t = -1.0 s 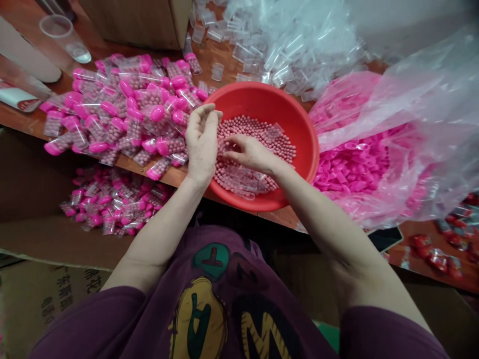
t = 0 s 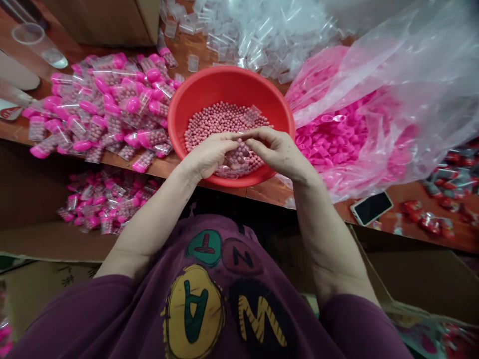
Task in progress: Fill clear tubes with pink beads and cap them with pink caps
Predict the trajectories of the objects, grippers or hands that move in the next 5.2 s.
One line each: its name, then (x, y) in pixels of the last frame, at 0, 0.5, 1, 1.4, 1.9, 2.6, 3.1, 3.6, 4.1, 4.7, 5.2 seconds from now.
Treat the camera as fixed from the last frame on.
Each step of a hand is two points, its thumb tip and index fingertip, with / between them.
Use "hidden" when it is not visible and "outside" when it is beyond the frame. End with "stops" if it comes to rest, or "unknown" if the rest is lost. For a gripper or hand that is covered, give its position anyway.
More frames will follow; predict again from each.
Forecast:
clear plastic tube: (238, 148) (239, 145) (231, 148) (229, 145) (234, 150) (241, 144) (242, 149) (240, 148) (241, 147) (242, 156) (240, 152)
pink plastic cap: hidden hidden hidden hidden (318, 148) (240, 134) (244, 136) (240, 134) (242, 134) (251, 148) (244, 139)
left hand: (241, 147)/(251, 142) (240, 146)/(248, 144) (240, 133)/(243, 136) (239, 133)/(238, 133) (245, 140)/(245, 138) (252, 140)/(249, 144) (252, 143)/(249, 147) (246, 143)/(246, 146) (251, 150)/(249, 144) (261, 164)/(250, 163) (253, 138)/(247, 144)
right hand: (245, 141)/(240, 138) (245, 138)/(245, 135) (330, 153)/(326, 149) (287, 163)/(291, 161) (312, 148)/(316, 138) (255, 145)/(250, 135) (251, 143)/(248, 138) (249, 144)/(242, 142) (251, 145)/(244, 141) (260, 131)/(245, 132) (224, 164)/(243, 123)

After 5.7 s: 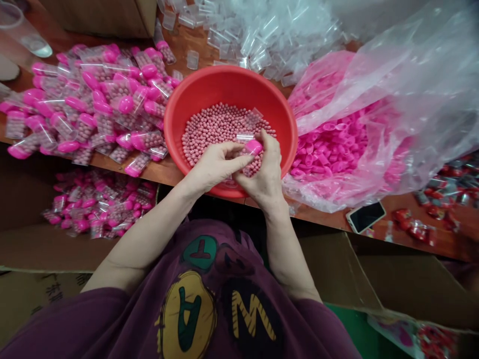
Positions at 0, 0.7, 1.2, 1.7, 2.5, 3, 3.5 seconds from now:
clear plastic tube: (250, 161) (108, 72) (106, 90) stops
pink plastic cap: (253, 147) (113, 61) (111, 76) stops
clear plastic tube: hidden (244, 137) (221, 126) (234, 141) (236, 125) (213, 136) (246, 133)
left hand: (260, 159)/(253, 154) (180, 69)/(178, 53) (206, 119)/(206, 110) (229, 136)/(233, 130) (181, 113)/(184, 106) (182, 110)/(187, 107) (242, 129)/(245, 129)
right hand: (235, 166)/(250, 134) (252, 135)/(246, 131) (229, 134)/(223, 123) (231, 156)/(225, 126) (229, 122)/(229, 127) (207, 146)/(204, 138) (243, 146)/(249, 116)

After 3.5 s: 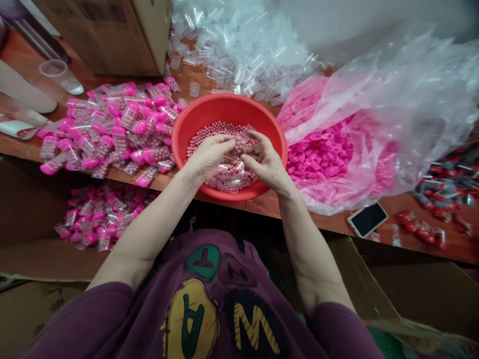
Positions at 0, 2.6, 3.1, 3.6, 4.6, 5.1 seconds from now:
clear plastic tube: (241, 145) hidden hidden hidden (243, 160) (235, 154)
left hand: (238, 141)/(239, 142) (242, 156)/(243, 145) unknown

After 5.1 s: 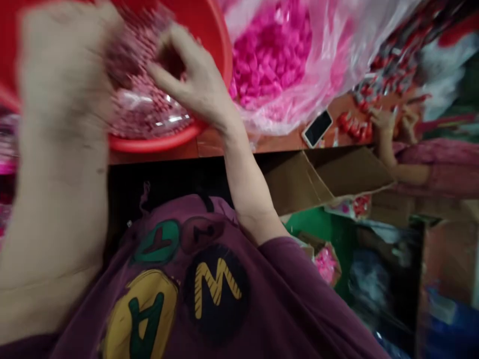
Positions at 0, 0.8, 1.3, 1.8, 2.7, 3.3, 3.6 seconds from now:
clear plastic tube: (143, 64) (109, 46) (119, 57) (123, 59) (140, 50) (128, 51) (132, 51)
pink plastic cap: hidden hidden hidden (275, 81) (138, 20) (125, 28) (129, 31)
right hand: (154, 69)/(162, 74) (199, 142)/(200, 126) (256, 86)/(258, 82) (269, 89)/(271, 66) (140, 1)/(145, 29) (138, 29)/(135, 33) (133, 34)/(120, 26)

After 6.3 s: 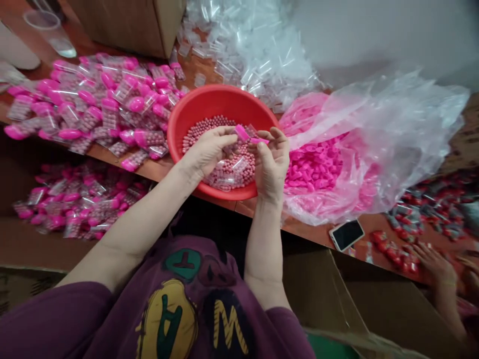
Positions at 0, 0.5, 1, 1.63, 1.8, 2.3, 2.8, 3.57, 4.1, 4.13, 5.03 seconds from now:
clear plastic tube: (237, 143) (237, 147) (238, 150) (100, 82) (118, 90) stops
pink plastic cap: (242, 133) (238, 137) (242, 138) (105, 74) (127, 81) stops
clear plastic tube: hidden hidden hidden hidden (217, 159) (231, 133) (228, 131) (224, 119) (203, 145) (200, 148) (228, 141)
left hand: (241, 137)/(241, 133) (244, 139)/(240, 138) (248, 139)/(242, 140) (108, 83)/(100, 60) (131, 84)/(135, 66) (225, 134)/(226, 131) (229, 123)/(226, 130) (208, 97)/(218, 119) (168, 91)/(192, 99) (166, 90)/(192, 98) (224, 136)/(226, 139)
right hand: (256, 138)/(267, 120) (229, 151)/(236, 125) (227, 153)/(237, 126) (224, 152)/(220, 148) (220, 159)/(218, 159) (232, 137)/(237, 126) (220, 138)/(222, 117) (215, 126)/(219, 114) (196, 152)/(201, 151) (193, 153)/(197, 152) (229, 141)/(229, 125)

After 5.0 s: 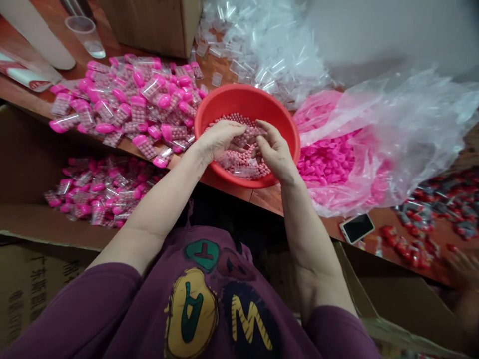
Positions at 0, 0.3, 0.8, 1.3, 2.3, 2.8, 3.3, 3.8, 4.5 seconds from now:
clear plastic tube: (251, 137) (243, 143) (233, 129) (234, 135) (261, 148) (272, 139) (269, 139) (267, 138) (267, 145)
pink plastic cap: hidden hidden hidden hidden (331, 163) (281, 129) (275, 129) (272, 128) (272, 134)
left hand: (248, 132)/(251, 134) (247, 138)/(251, 140) (240, 104)/(243, 124) (242, 117)/(241, 127) (266, 141)/(269, 142) (280, 134)/(279, 131) (279, 131)/(279, 133) (284, 125)/(275, 129) (284, 132)/(274, 137)
right hand: (252, 137)/(250, 122) (248, 146)/(247, 138) (307, 150)/(299, 147) (284, 173)/(290, 165) (325, 163)/(329, 157) (289, 130)/(284, 127) (284, 128)/(273, 134) (293, 132)/(302, 115) (252, 144)/(266, 126)

